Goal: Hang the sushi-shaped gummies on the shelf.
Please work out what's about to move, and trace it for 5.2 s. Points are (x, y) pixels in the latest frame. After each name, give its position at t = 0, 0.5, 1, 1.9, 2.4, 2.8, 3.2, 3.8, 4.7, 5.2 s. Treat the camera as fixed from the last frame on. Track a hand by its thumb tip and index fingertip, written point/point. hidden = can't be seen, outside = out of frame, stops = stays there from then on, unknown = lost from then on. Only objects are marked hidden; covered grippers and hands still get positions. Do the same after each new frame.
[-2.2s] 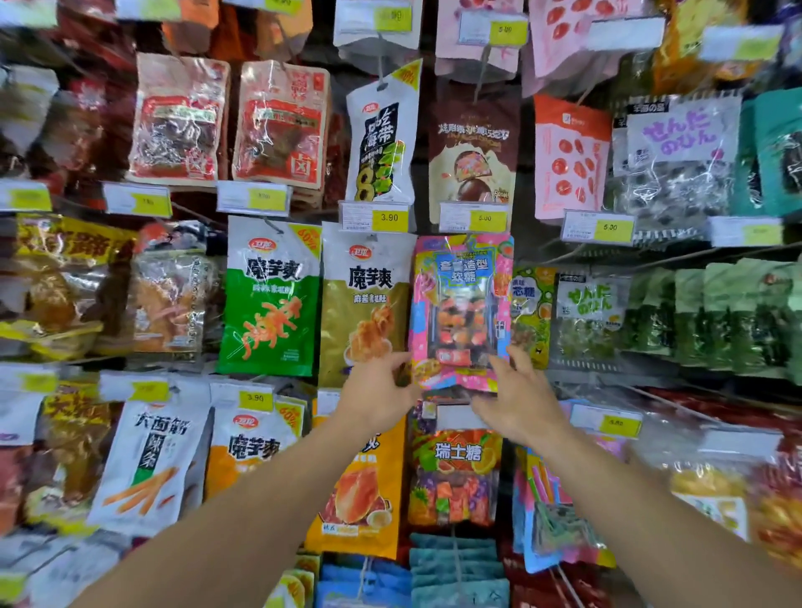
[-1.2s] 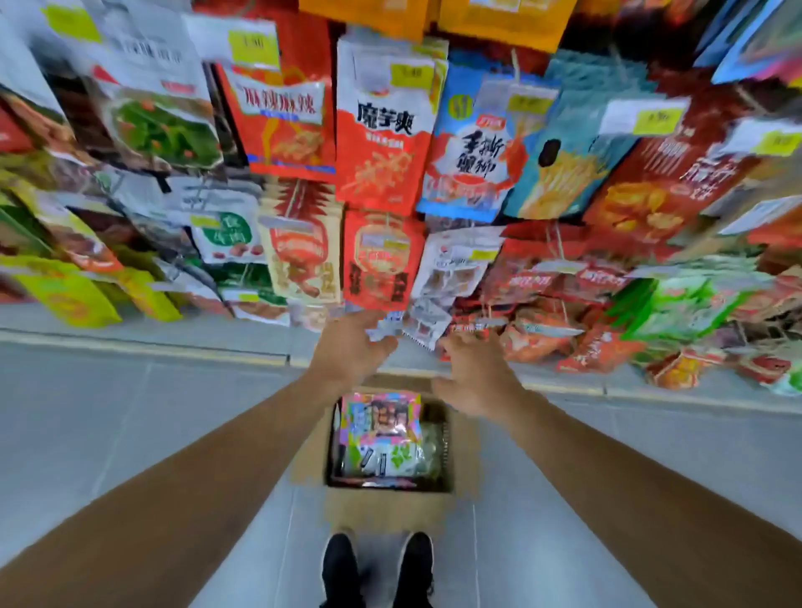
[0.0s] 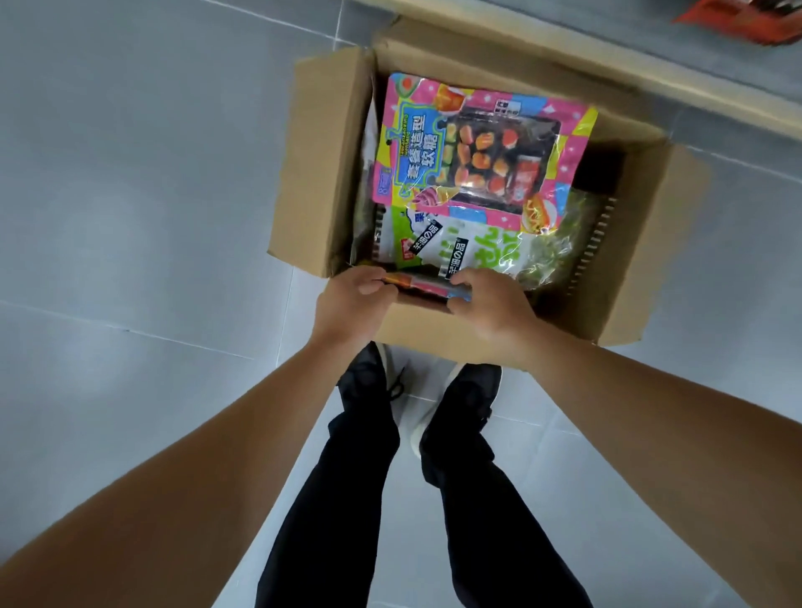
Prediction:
pink sushi gummy pack: (424, 286) (438, 258) (483, 187) hidden hidden hidden hidden hidden hidden hidden
left hand: (393, 294)/(392, 276) (403, 294)/(389, 279) (438, 249)/(439, 236) unknown
right hand: (450, 299)/(453, 279) (509, 251)/(501, 266) (569, 223)/(549, 232) unknown

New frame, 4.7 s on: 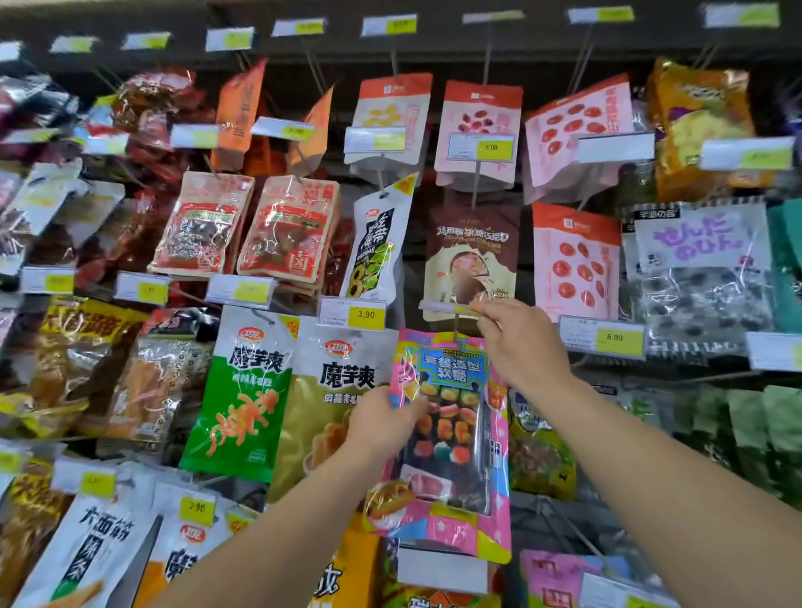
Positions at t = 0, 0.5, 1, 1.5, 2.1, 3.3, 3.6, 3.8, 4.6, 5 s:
pink sushi gummy pack: (445, 441) (450, 436) (453, 424) (464, 416) stops
left hand: (423, 398)/(422, 405) (415, 462)/(409, 420) (419, 485)/(408, 439) outside outside unknown
right hand: (482, 315)/(469, 301) (467, 465)/(487, 410) (459, 492)/(486, 436) outside unknown

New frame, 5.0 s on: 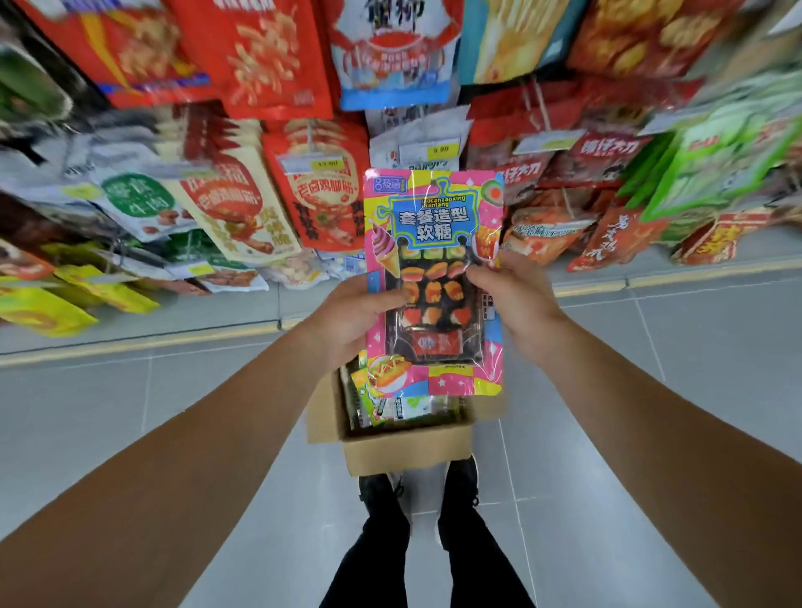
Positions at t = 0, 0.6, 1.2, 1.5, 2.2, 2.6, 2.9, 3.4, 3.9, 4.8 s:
left hand: (412, 299)/(418, 291) outside unknown

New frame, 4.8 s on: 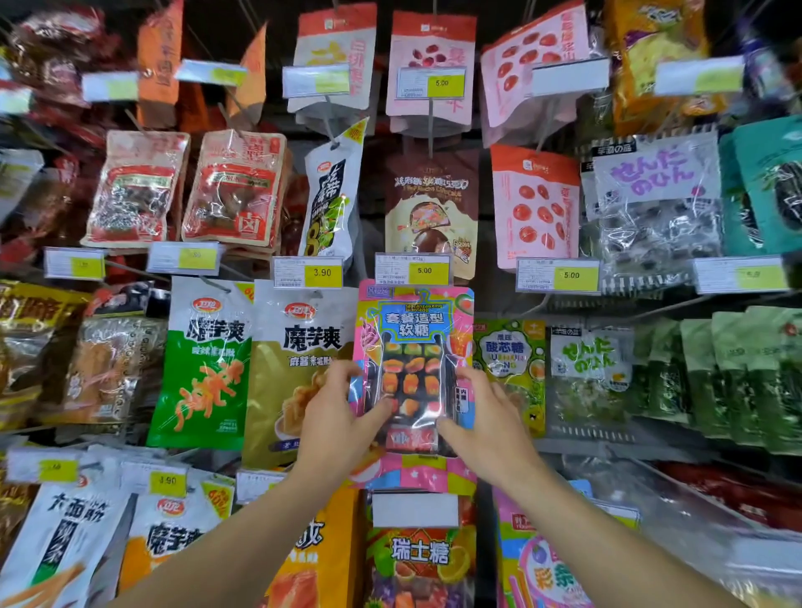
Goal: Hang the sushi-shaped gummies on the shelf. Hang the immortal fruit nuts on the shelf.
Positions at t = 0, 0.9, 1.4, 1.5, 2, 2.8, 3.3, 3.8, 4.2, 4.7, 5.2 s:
pink sushi gummy pack: (414, 376) (415, 393) stops
left hand: (392, 399)/(361, 375) (317, 505)/(327, 452) outside outside outside unknown
right hand: (437, 414)/(455, 363) (401, 522)/(433, 474) outside outside unknown

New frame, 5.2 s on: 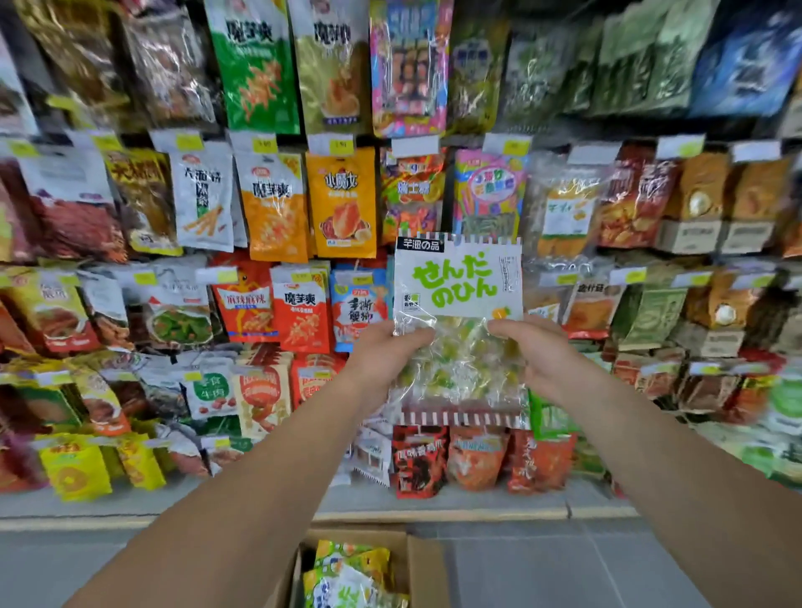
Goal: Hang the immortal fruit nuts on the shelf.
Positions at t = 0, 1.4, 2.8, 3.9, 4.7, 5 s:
white and green candy bag: (459, 330) (559, 127) (591, 68) (579, 72) (573, 68) (572, 71)
left hand: (435, 327)/(419, 322) (557, 81)/(562, 85) (594, 25)/(575, 39) (593, 20)/(560, 37) (561, 76)/(558, 77) (561, 79)/(557, 79)
right hand: (475, 324)/(491, 319) (625, 55)/(640, 45) outside outside (592, 77)/(596, 28) (597, 81)/(598, 34)

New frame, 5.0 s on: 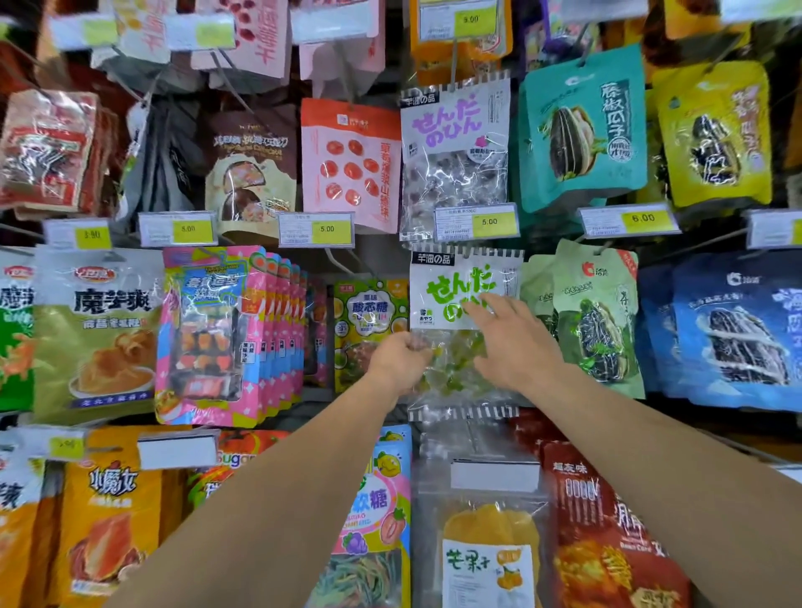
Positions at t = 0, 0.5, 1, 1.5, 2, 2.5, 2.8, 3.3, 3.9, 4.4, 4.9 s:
left hand: (430, 350)/(429, 348) (367, 368)/(364, 352) (146, 569)/(170, 508) outside outside unknown
right hand: (480, 356)/(467, 297) (423, 374)/(424, 317) (225, 593)/(256, 494) outside unknown

